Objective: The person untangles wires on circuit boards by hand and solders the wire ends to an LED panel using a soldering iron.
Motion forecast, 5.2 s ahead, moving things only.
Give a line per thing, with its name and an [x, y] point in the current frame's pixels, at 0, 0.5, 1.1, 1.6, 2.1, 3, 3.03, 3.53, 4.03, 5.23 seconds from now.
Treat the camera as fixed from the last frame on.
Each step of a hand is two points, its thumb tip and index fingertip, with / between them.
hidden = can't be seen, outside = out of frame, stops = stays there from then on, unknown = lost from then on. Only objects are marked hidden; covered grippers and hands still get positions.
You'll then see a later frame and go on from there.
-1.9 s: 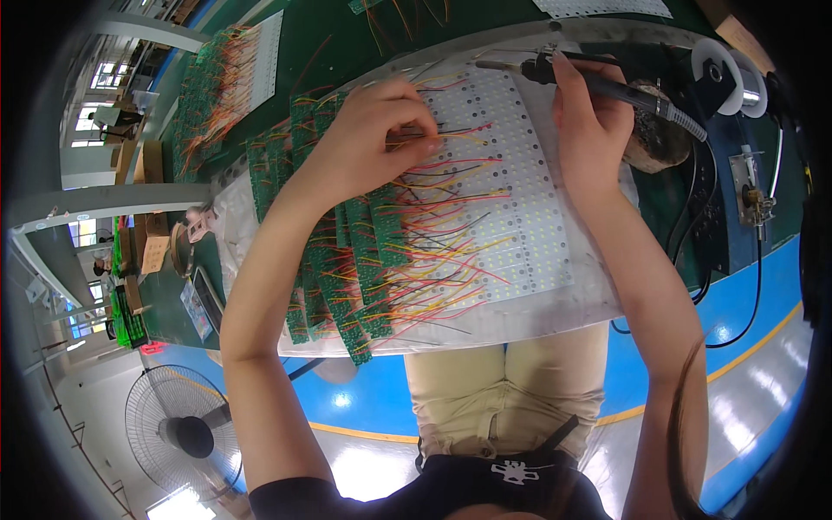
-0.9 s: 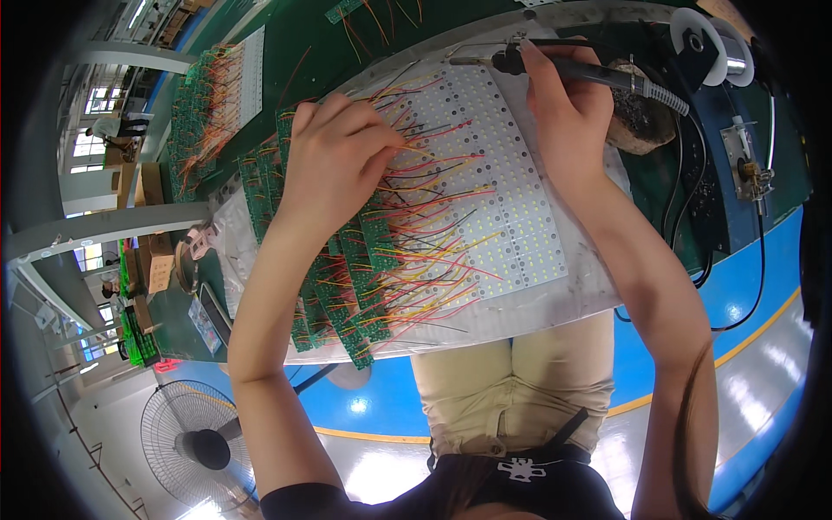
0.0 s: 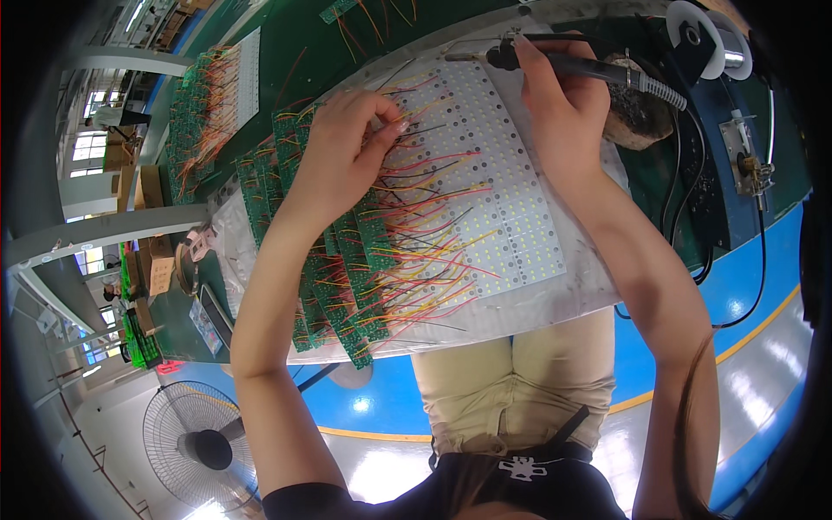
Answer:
red and yellow wire pair: [420, 110] [430, 101] [427, 95] [426, 93] [429, 90] [427, 91] [425, 92] [426, 92] [425, 92] [432, 93]
left hand: [400, 130]/[393, 121] [423, 110]/[415, 105] [429, 104]/[416, 102] [423, 99]/[420, 99] [421, 96]/[422, 99] [419, 97]/[421, 98] [419, 97]/[420, 98] [418, 96]/[421, 100] [427, 98]/[422, 92] [427, 102]/[424, 98]

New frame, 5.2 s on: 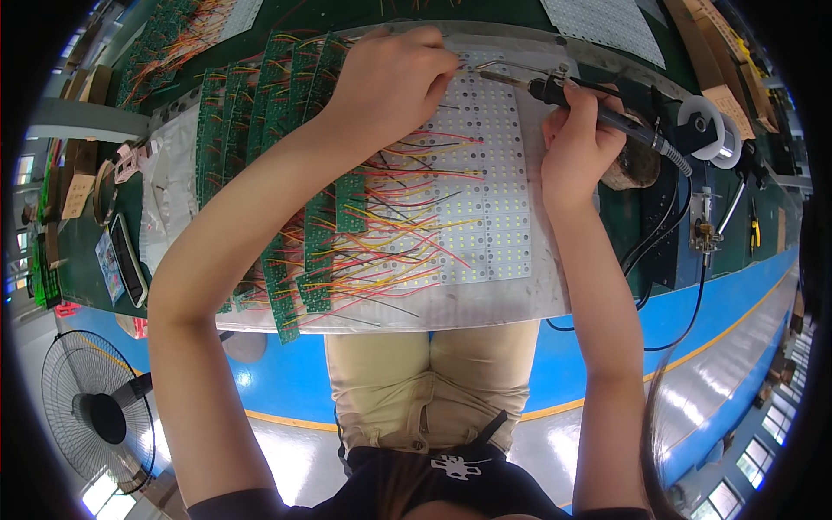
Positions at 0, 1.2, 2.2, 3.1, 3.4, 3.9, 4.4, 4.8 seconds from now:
black soldering iron: [598, 110] [594, 101] [593, 100] [574, 101] [581, 101] [575, 102] [596, 102] [592, 101]
red and yellow wire pair: [456, 71] [451, 69] [432, 77] stops
thin red wire: [435, 134] [435, 134] [435, 134] [435, 134] [435, 134] [438, 137] [440, 141] [463, 160]
thin yellow wire: [435, 146] [435, 146] [435, 146] hidden hidden hidden [440, 152] [463, 176]
left hand: [441, 79]/[441, 74] [441, 78]/[443, 69] [332, 141]/[339, 124] [353, 154]/[359, 140] [377, 156]/[387, 142] [372, 151]/[376, 139] [394, 145]/[400, 137] [442, 160]/[447, 152]
right hand: [571, 85]/[575, 96] [569, 75]/[574, 87] [562, 70]/[567, 78] [550, 73]/[551, 84] [556, 73]/[556, 82] [549, 75]/[551, 84] [565, 73]/[566, 80] [563, 73]/[563, 81]

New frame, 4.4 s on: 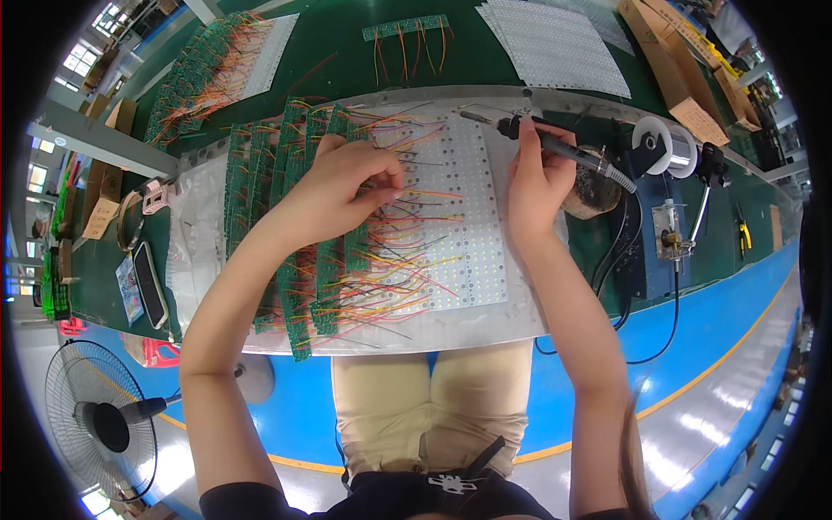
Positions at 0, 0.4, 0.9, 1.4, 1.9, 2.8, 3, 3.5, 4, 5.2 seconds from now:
thin red wire: [420, 191] [438, 205] [431, 144] [430, 122] stops
thin yellow wire: [420, 200] [437, 218] [432, 153] [432, 130] stops
left hand: [388, 197]/[392, 190] [426, 208]/[430, 201] [427, 155]/[423, 150] [424, 130]/[416, 126] [424, 135]/[419, 127] unknown

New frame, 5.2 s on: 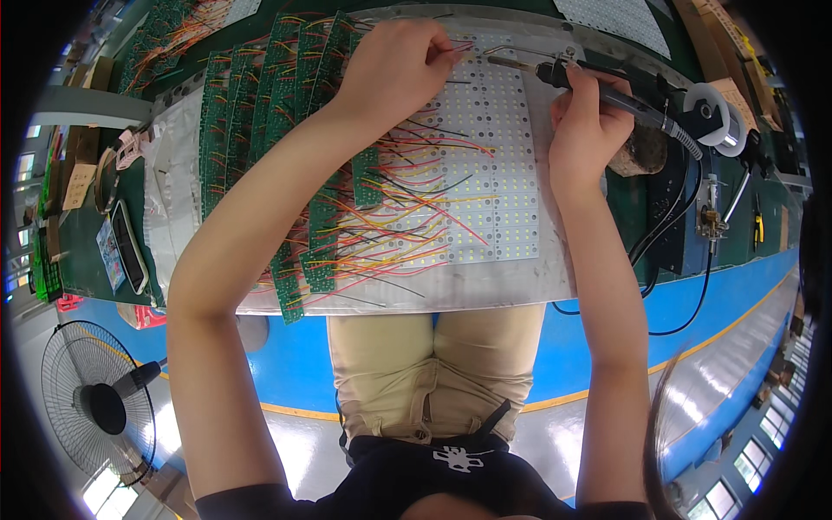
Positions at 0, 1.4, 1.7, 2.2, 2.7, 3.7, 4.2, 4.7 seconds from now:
thin yellow wire: [460, 57] [452, 52] [452, 52] [453, 52] [449, 53] [453, 41] [456, 43] [464, 54]
left hand: [453, 58]/[442, 51] [435, 47]/[435, 35] [440, 56]/[435, 42] [444, 55]/[440, 40] [434, 54]/[439, 42] [438, 47]/[431, 39] [438, 49]/[429, 42] [447, 57]/[434, 56]
right hand: [572, 67]/[576, 77] [570, 56]/[571, 66] [567, 60]/[569, 68] [567, 60]/[568, 70] [568, 62]/[568, 69] [569, 59]/[570, 68] [565, 53]/[565, 62] [571, 64]/[569, 73]

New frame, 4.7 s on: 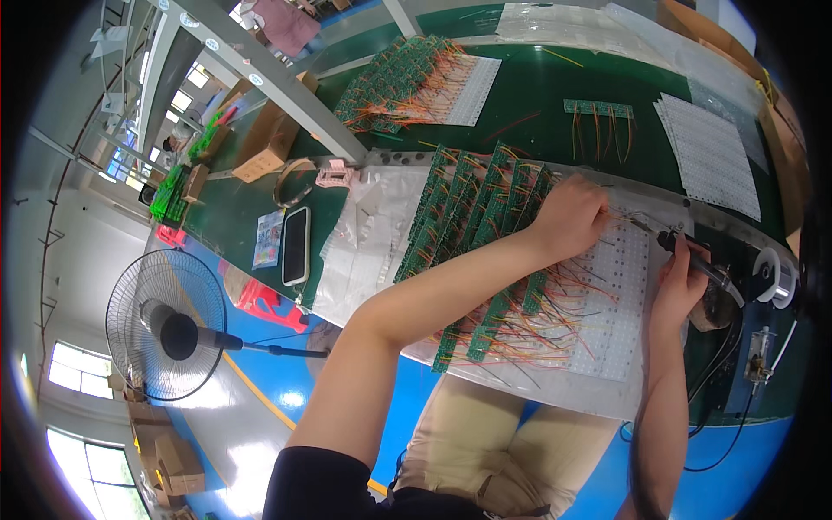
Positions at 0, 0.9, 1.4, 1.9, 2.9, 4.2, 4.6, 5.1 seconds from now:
thin yellow wire: [616, 217] [610, 200] [609, 218] [613, 218] [616, 216] [616, 175] [614, 169] [613, 186]
left hand: [605, 218]/[597, 214] [602, 204]/[599, 198] [599, 215]/[594, 208] [602, 214]/[595, 208] [605, 215]/[598, 209] [608, 183]/[613, 179] [603, 180]/[602, 173] [603, 206]/[608, 201]

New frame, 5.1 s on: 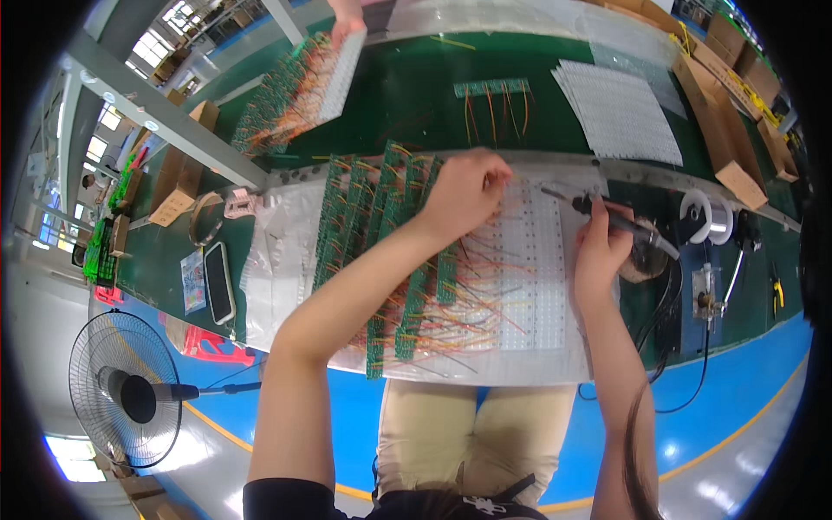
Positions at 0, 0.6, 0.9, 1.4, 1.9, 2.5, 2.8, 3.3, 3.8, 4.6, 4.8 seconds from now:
thin yellow wire: [507, 161] [510, 181] [511, 179] [512, 179] [512, 179] [512, 179] [511, 177] [492, 166] stops
thin red wire: hidden hidden hidden hidden hidden hidden hidden [475, 236] [480, 237] [499, 239] [511, 228]
left hand: [498, 183]/[503, 176] [499, 185]/[496, 179] [500, 183]/[497, 178] [502, 182]/[497, 177] [502, 182]/[496, 177] [502, 183]/[497, 178] [503, 183]/[498, 176] [445, 191]/[447, 180] [454, 232]/[459, 220] [475, 233]/[473, 223] [486, 227]/[485, 218]

